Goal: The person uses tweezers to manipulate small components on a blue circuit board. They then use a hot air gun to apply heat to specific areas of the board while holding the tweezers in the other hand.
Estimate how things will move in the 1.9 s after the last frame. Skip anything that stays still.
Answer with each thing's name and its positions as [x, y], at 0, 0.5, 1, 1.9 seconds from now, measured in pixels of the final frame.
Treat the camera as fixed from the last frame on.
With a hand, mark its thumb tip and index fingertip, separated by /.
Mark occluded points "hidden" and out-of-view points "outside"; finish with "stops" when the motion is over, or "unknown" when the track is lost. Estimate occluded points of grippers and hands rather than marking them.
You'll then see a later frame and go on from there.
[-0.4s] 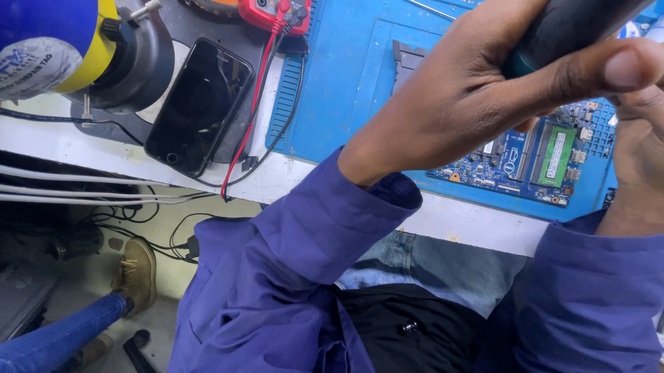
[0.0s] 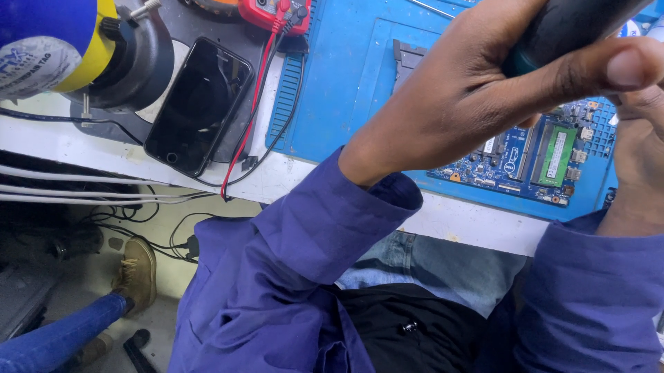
left hand: [602, 74]/[626, 28] [597, 73]/[617, 37] [594, 75]/[615, 37] [594, 81]/[619, 31]
right hand: [615, 69]/[613, 49] [617, 72]/[616, 47] [615, 70]/[611, 51] [619, 76]/[630, 49]

